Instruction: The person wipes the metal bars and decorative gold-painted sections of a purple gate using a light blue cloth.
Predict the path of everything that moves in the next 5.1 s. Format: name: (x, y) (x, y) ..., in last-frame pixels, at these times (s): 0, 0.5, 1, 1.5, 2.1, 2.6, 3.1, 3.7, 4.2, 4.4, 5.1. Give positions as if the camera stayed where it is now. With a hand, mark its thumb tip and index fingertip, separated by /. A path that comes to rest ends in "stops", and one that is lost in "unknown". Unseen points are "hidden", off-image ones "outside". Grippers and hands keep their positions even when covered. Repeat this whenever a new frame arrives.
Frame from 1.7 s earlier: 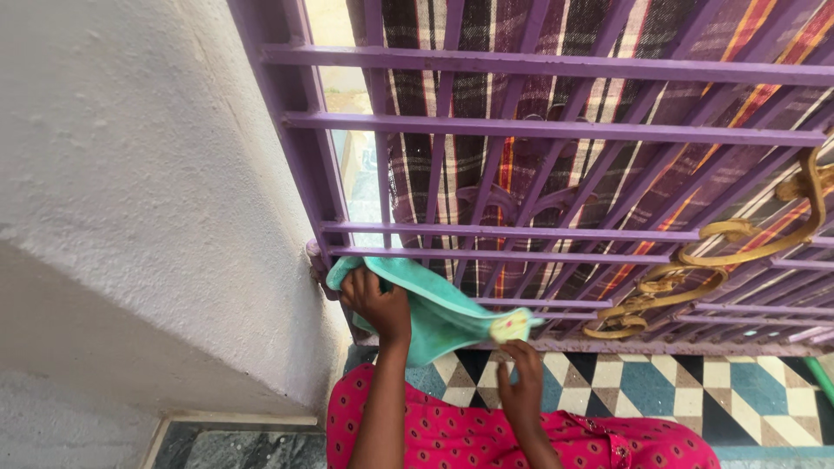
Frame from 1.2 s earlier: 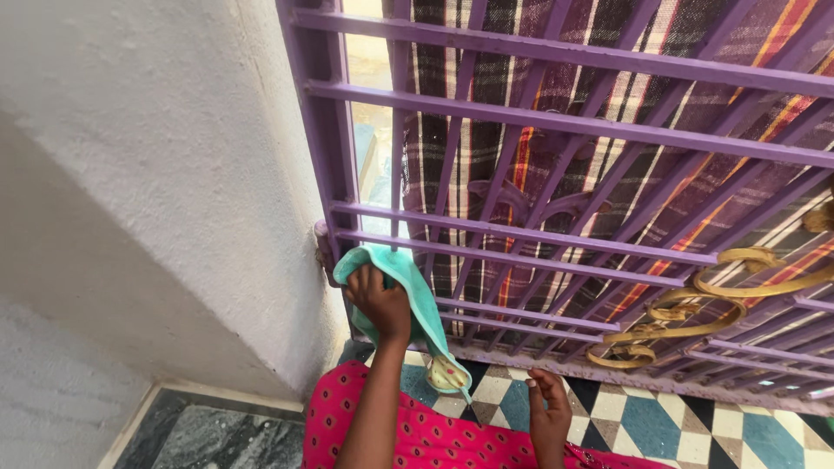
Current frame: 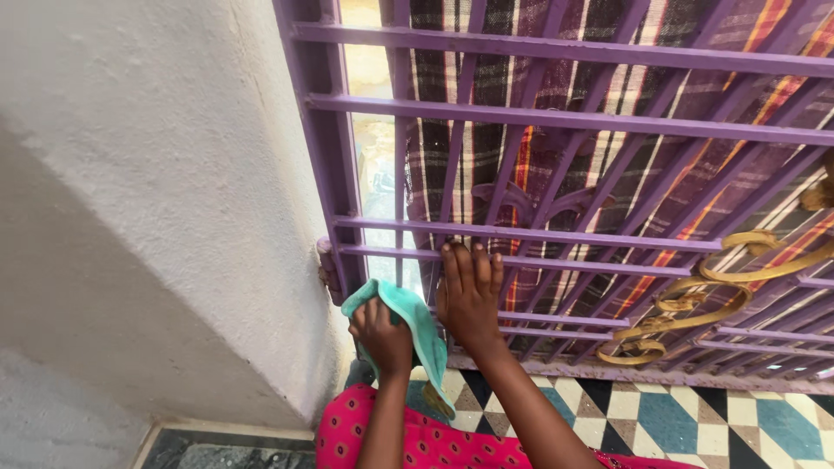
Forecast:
light blue cloth: (410, 323) (396, 305) (394, 314) (398, 318) (403, 308) (403, 309) (402, 322) (434, 307) (422, 320) (422, 323) (441, 305)
left hand: (401, 303)/(385, 291) (402, 271)/(389, 260) (403, 303)/(384, 293) (396, 308)/(384, 303) (405, 282)/(387, 267) (401, 284)/(389, 275) (400, 309)/(386, 307) (441, 274)/(426, 263) (430, 293)/(426, 293) (426, 310)/(417, 302) (438, 266)/(426, 265)
right hand: (446, 278)/(450, 245) (442, 279)/(448, 250) (444, 279)/(444, 249) (443, 280)/(442, 252) (439, 281)/(442, 255) (444, 280)/(439, 254) (446, 276)/(438, 252) (530, 272)/(511, 261) (537, 250)/(528, 227) (538, 250)/(527, 226) (536, 243)/(530, 223)

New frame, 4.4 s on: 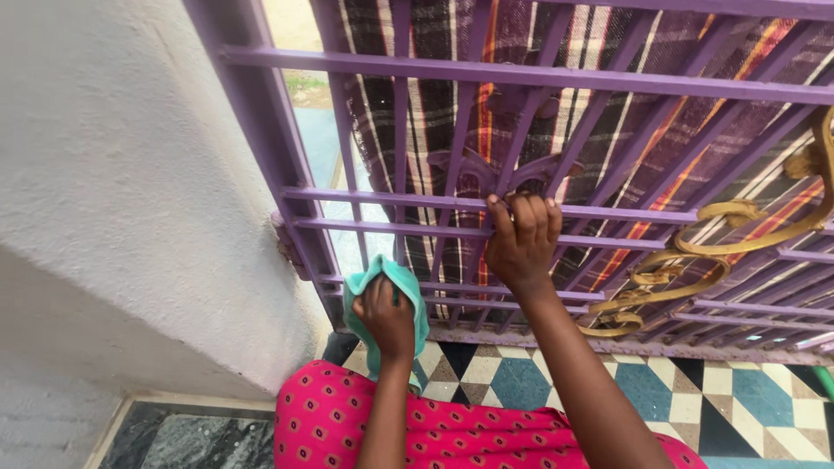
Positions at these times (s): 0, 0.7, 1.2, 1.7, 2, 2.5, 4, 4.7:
light blue cloth: (396, 297) (410, 279) (413, 301) (468, 280) (460, 287) (431, 295) (452, 293) (427, 298)
left hand: (400, 284)/(391, 276) (407, 239)/(393, 239) (418, 267)/(412, 272) (456, 237)/(436, 230) (448, 240)/(435, 245) (436, 285)/(426, 282) (476, 261)/(463, 244) (442, 248)/(434, 244)

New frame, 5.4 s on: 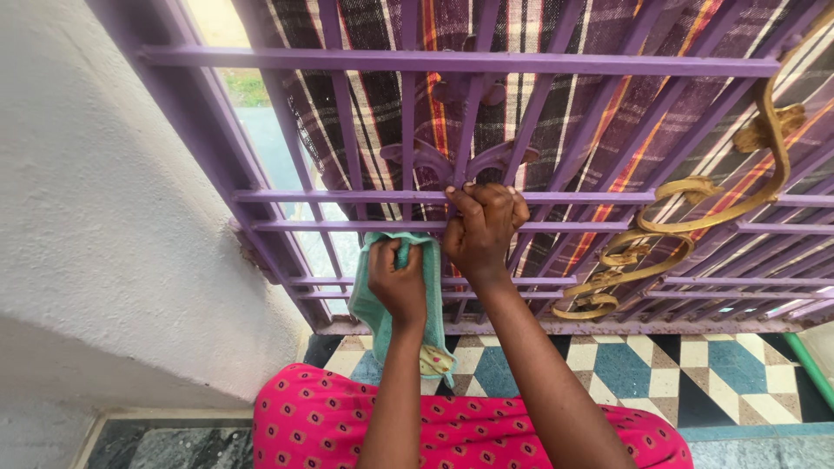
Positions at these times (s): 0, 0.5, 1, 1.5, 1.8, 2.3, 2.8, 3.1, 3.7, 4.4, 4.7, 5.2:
light blue cloth: (394, 297) (391, 300) (389, 299) (390, 302) (390, 309) (414, 313) (450, 292) (452, 298) (435, 302) stops
left hand: (410, 245)/(402, 245) (412, 245)/(402, 243) (412, 249)/(401, 248) (411, 258)/(400, 257) (411, 270)/(398, 267) (426, 283)/(417, 282) (441, 241)/(435, 230) (440, 244)/(431, 237) (439, 276)/(424, 257) (430, 287)/(426, 283) (436, 291)/(431, 288) (450, 297)/(432, 278)
right hand: (465, 210)/(452, 190) (468, 217)/(452, 189) (471, 218)/(452, 186) (472, 217)/(453, 184) (472, 218)/(453, 186) (469, 221)/(455, 190) (469, 212)/(442, 193) (477, 216)/(453, 195) (483, 227)/(456, 214) (482, 232)/(457, 224) (480, 230)/(461, 227) (472, 228)/(463, 230)

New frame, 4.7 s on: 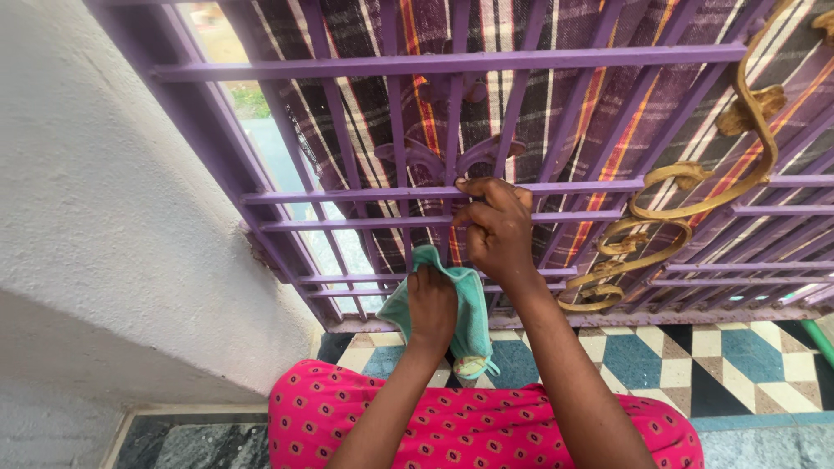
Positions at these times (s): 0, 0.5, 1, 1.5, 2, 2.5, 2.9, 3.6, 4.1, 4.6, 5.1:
light blue cloth: (443, 305) (438, 303) (448, 303) (483, 307) (499, 291) (474, 291) (473, 287) (468, 283) (464, 286) (480, 285) (483, 285)
left hand: (442, 288)/(438, 286) (456, 294)/(439, 276) (442, 294)/(442, 276) (459, 260)/(456, 249) (480, 236)/(474, 223) (473, 241)/(474, 230) (481, 239)/(482, 228) (468, 220)/(480, 214) (460, 219)/(473, 220) (488, 238)/(484, 223) (488, 237)/(477, 214)
right hand: (480, 227)/(461, 223) (471, 224)/(462, 226) (475, 223)/(468, 225) (475, 229)/(463, 227) (516, 211)/(499, 217) (539, 172)/(524, 160) (530, 179)/(514, 181) (524, 183)/(510, 185) stops

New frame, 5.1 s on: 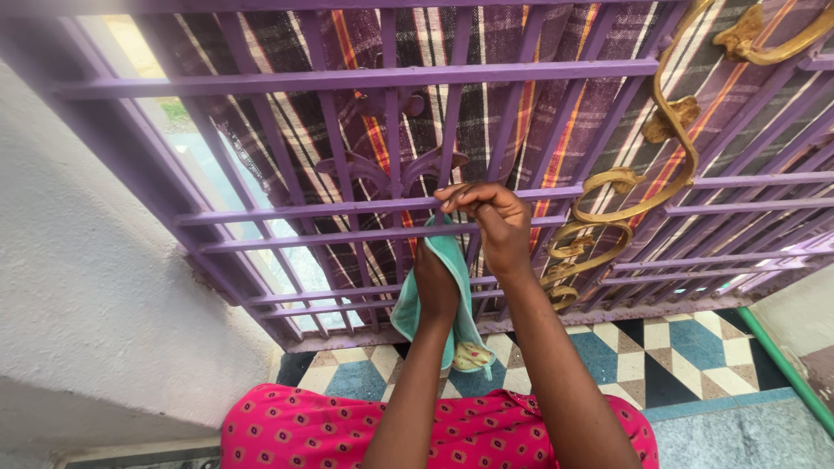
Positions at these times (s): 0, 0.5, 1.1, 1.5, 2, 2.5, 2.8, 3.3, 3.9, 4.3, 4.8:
light blue cloth: (446, 297) (437, 301) (432, 312) (435, 305) (425, 313) (421, 330) (442, 337) (466, 283) (454, 283) (459, 295) (457, 299)
left hand: (448, 249)/(436, 227) (443, 262)/(436, 238) (435, 284)/(437, 270) (445, 303)/(433, 275) (382, 282)/(389, 261) (412, 267)/(410, 266) (407, 270)/(398, 260) (402, 271)/(391, 262) (401, 267)/(393, 265) stops
right hand: (476, 200)/(462, 201) (466, 219)/(449, 215) (451, 294)/(442, 275) (447, 300)/(438, 286) (413, 290)/(443, 280) (435, 297)/(442, 286) (466, 301)/(466, 289) (469, 261)/(483, 245) (466, 240)/(469, 236) (468, 252)/(465, 246) (465, 269)/(466, 259)

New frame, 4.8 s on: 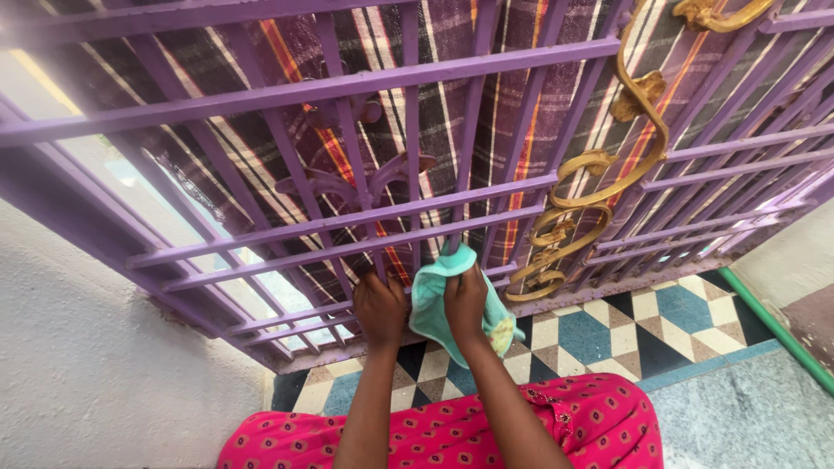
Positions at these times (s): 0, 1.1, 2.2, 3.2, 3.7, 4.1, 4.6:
light blue cloth: (450, 302) (461, 329) (473, 287) (472, 291) (471, 307) (471, 285) (469, 306)
right hand: (454, 269)/(453, 258) (479, 309)/(480, 299) (488, 241)/(491, 237) (487, 237)/(491, 229) (474, 270)/(486, 256) (487, 236)/(492, 227) (475, 265)/(487, 253)

